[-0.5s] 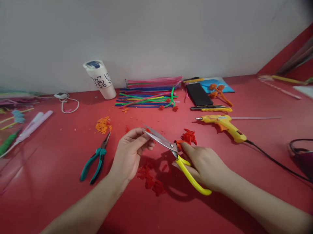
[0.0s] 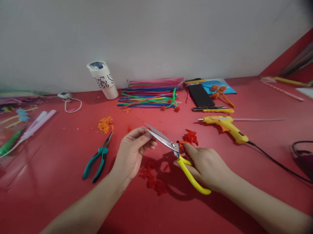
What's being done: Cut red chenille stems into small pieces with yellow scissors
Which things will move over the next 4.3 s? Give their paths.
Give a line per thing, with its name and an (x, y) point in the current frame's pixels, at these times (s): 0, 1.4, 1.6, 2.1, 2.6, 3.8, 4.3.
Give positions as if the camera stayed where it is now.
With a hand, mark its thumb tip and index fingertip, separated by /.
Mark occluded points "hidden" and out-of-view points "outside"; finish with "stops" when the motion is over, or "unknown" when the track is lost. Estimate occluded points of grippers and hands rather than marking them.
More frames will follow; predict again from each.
yellow-handled scissors: (178, 151) (187, 141) (191, 136) (186, 143) (177, 148) (177, 150) (194, 141)
small red chenille stem piece: (149, 130) (171, 148) (177, 155) (176, 157) (150, 131) (147, 129) (176, 152)
left hand: (152, 134)/(152, 134) (170, 149)/(170, 152) (178, 156)/(177, 160) (180, 160)/(177, 161) (152, 133)/(152, 134) (151, 133)/(152, 133) (176, 154)/(177, 157)
right hand: (179, 159)/(183, 154) (178, 152)/(182, 154) (178, 151)/(178, 151) (178, 156)/(185, 157) (178, 157)/(186, 155) (178, 158)/(188, 157) (180, 151)/(181, 154)

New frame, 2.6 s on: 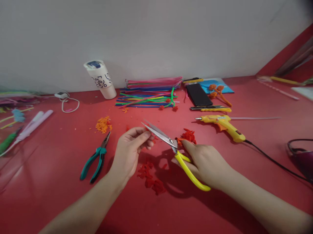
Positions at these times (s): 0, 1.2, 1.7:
yellow-handled scissors: (175, 148) (175, 149) (191, 140)
small red chenille stem piece: (148, 130) (145, 128) (173, 151)
left hand: (149, 133)/(150, 133) (149, 133)/(149, 133) (174, 154)/(175, 156)
right hand: (176, 156)/(184, 154) (176, 157)/(186, 157) (178, 150)/(178, 153)

